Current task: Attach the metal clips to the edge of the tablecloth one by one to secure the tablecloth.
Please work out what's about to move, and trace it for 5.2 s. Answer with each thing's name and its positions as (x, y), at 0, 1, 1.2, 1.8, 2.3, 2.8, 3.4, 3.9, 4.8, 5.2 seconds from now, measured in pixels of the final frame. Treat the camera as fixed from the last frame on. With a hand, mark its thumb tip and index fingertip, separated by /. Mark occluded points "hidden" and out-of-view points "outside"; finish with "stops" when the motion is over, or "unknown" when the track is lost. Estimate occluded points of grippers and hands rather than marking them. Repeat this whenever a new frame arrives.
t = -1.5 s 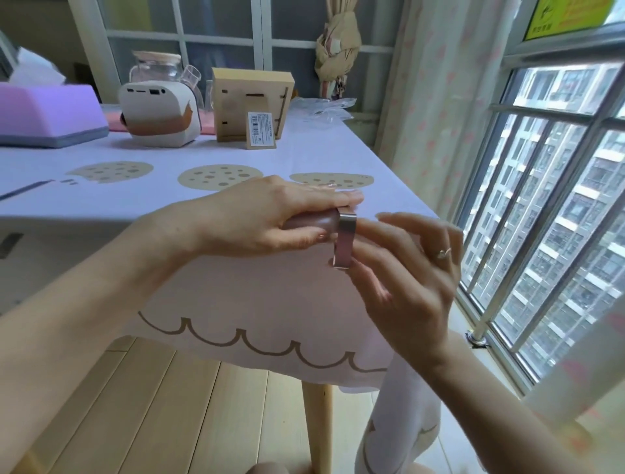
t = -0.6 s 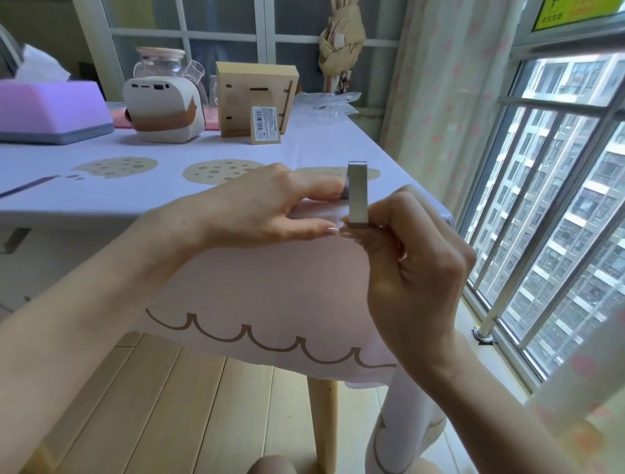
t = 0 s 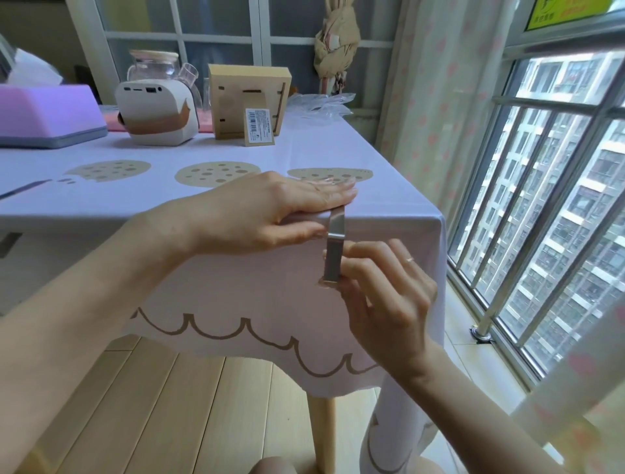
metal tablecloth clip: (335, 244) (337, 226) (338, 222) (336, 215) (336, 216) (330, 220) stops
left hand: (328, 223)/(357, 186) (351, 245)/(335, 205) (350, 236)/(339, 200) (352, 221)/(332, 196) (341, 211)/(341, 200) (320, 159)/(338, 141) (347, 219)/(345, 187) (366, 191)/(347, 199) (328, 134)/(339, 149) (344, 57)/(353, 48)
right hand: (336, 259)/(338, 267) (325, 240)/(381, 223) (332, 227)/(379, 232) (329, 220)/(376, 217) (326, 222)/(377, 221) (399, 216)/(381, 206) (388, 208)/(369, 219) (409, 214)/(369, 217) (405, 108)/(382, 124) (401, 63)/(389, 72)

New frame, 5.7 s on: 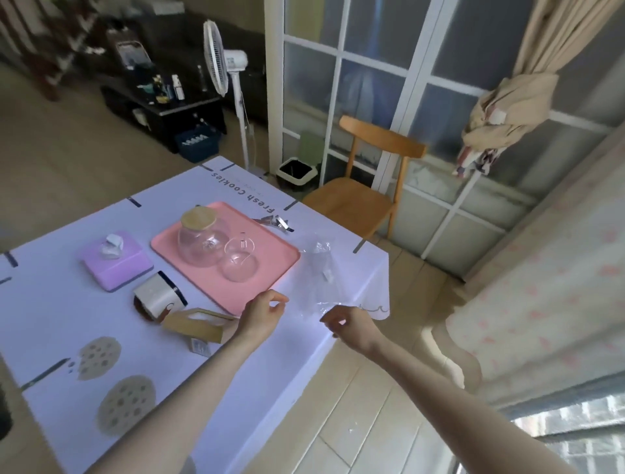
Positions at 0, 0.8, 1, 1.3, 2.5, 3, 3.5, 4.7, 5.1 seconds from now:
metal tablecloth clip: hidden (283, 218) (280, 217) (277, 222) (261, 299) (256, 348) (273, 362) (311, 352) (306, 353)
left hand: (278, 305)/(288, 301) (270, 228)/(267, 219) (269, 226)/(266, 218) (267, 225)/(271, 223) (252, 306)/(252, 305) (250, 367)/(248, 369) (262, 371)/(259, 377) (288, 368)/(272, 362) (298, 370)/(280, 354)
right hand: (332, 321)/(321, 324) (299, 232)/(295, 224) (290, 228)/(286, 217) (284, 227)/(283, 226) (271, 300)/(265, 303) (267, 349)/(263, 351) (289, 360)/(269, 353) (317, 373)/(319, 371) (311, 368)/(312, 371)

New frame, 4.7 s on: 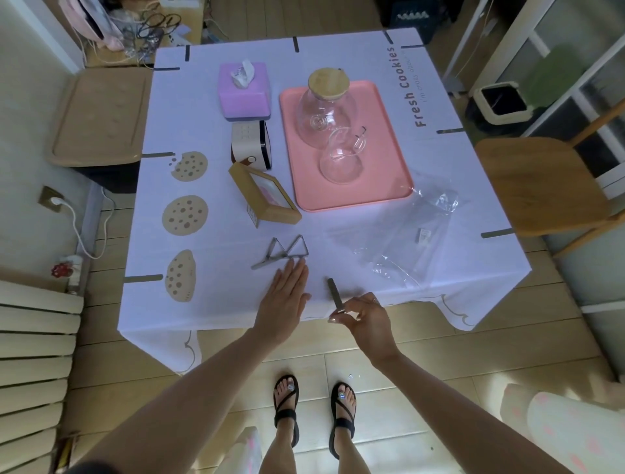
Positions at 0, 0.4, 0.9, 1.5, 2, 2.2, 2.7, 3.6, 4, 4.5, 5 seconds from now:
metal tablecloth clip: (335, 295) (330, 292) (334, 297) (337, 303) (334, 307) (335, 308) (332, 312) (324, 311) (327, 304) (336, 314) (327, 303)
left hand: (308, 290)/(302, 273) (318, 298)/(315, 273) (318, 304)/(325, 271) (315, 298)/(332, 275) (312, 304)/(327, 278) (318, 298)/(331, 279) (320, 297)/(334, 278) (318, 313)/(337, 293) (316, 310)/(335, 287) (316, 307)/(334, 288) (313, 305)/(328, 285)
right hand: (329, 317)/(330, 318) (327, 308)/(323, 312) (326, 316)/(324, 314) (329, 320)/(328, 324) (336, 329)/(330, 318) (352, 322)/(340, 311) (335, 311)/(332, 304) (316, 321)/(319, 305) (325, 299)/(319, 302) (326, 317)/(324, 320) (319, 311)/(323, 303)

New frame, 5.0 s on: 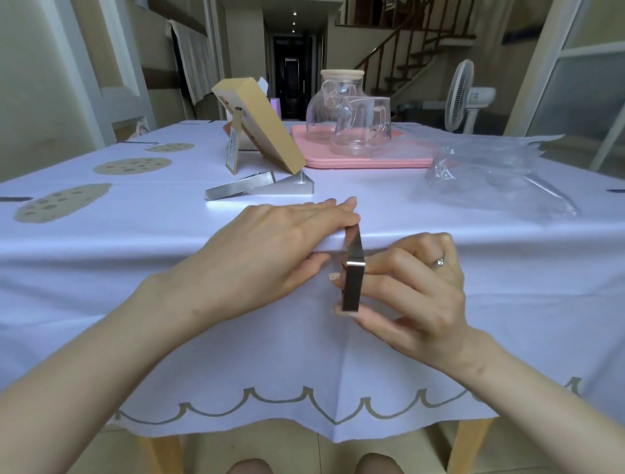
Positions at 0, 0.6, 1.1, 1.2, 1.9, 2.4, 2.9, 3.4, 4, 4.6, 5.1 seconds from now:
metal tablecloth clip: (353, 266) (354, 264) (360, 265) (359, 266) (358, 264) (351, 248) (353, 243) (352, 238) stops
metal tablecloth clip: (292, 185) (292, 185) (292, 185) (292, 185) (292, 185) (292, 185) (292, 185) (292, 185) (292, 185) (325, 168) (565, 220)
left hand: (322, 252)/(353, 215) (319, 255)/(353, 218) (320, 255)/(361, 214) (321, 255)/(362, 215) (327, 254)/(355, 221) (322, 255)/(354, 220) (360, 251)/(354, 221) (360, 248)/(351, 226) (238, 191)/(222, 166) (309, 178)/(299, 178) (471, 265)/(496, 265)
right hand: (335, 288)/(343, 275) (328, 302)/(354, 228) (337, 301)/(353, 234) (337, 304)/(354, 236) (334, 301)/(353, 262) (332, 278)/(353, 256) (330, 276)/(383, 225) (331, 267)/(366, 220) (324, 206)/(328, 190) (337, 176)/(337, 178) (568, 254)/(595, 231)

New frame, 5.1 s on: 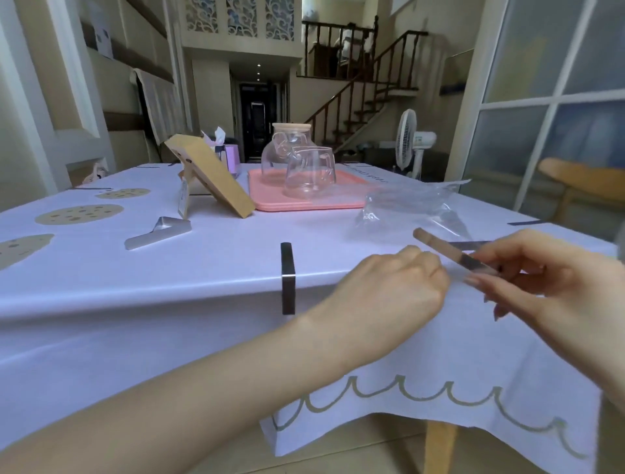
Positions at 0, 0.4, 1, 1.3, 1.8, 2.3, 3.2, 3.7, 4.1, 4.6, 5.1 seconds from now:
metal tablecloth clip: (455, 253) (568, 240) (589, 258) (585, 252) (599, 260) (579, 263) (575, 258) (571, 252) (573, 253) (556, 252) (532, 250)
left hand: (394, 294)/(417, 293) (473, 275)/(473, 272) (491, 301)/(490, 277) (508, 260)/(517, 242) (518, 250)/(569, 224) (516, 251)/(562, 231) (517, 255)/(552, 218) (520, 255)/(552, 222) (517, 254)/(566, 225) (399, 214)/(397, 205) (236, 178)/(247, 162)
right hand: (461, 281)/(470, 262) (564, 286)/(575, 275) (612, 259)/(609, 268) (597, 263)/(594, 268) (602, 265)/(609, 282) (572, 271)/(583, 288) (555, 255)/(548, 236) (539, 263)/(544, 239) (537, 264)/(542, 237) (512, 192)/(507, 193) (253, 212)/(240, 216)

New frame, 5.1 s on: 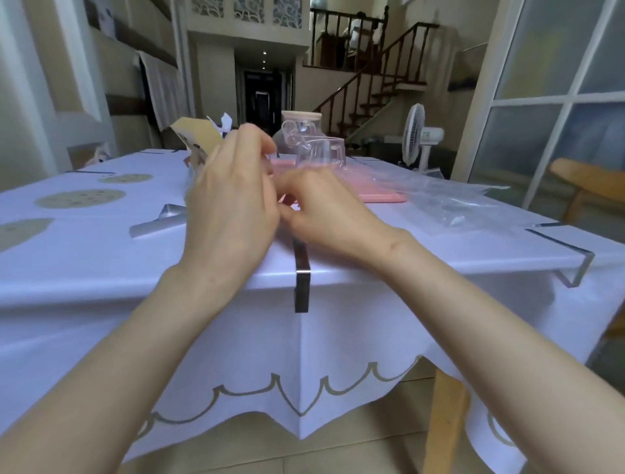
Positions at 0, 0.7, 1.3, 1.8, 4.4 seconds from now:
metal tablecloth clip: (160, 222) (176, 209) (31, 207) outside outside
left hand: (253, 165)/(264, 150) (146, 187)/(140, 198) outside outside outside
right hand: (268, 203)/(253, 206) (177, 224)/(190, 210) outside outside outside

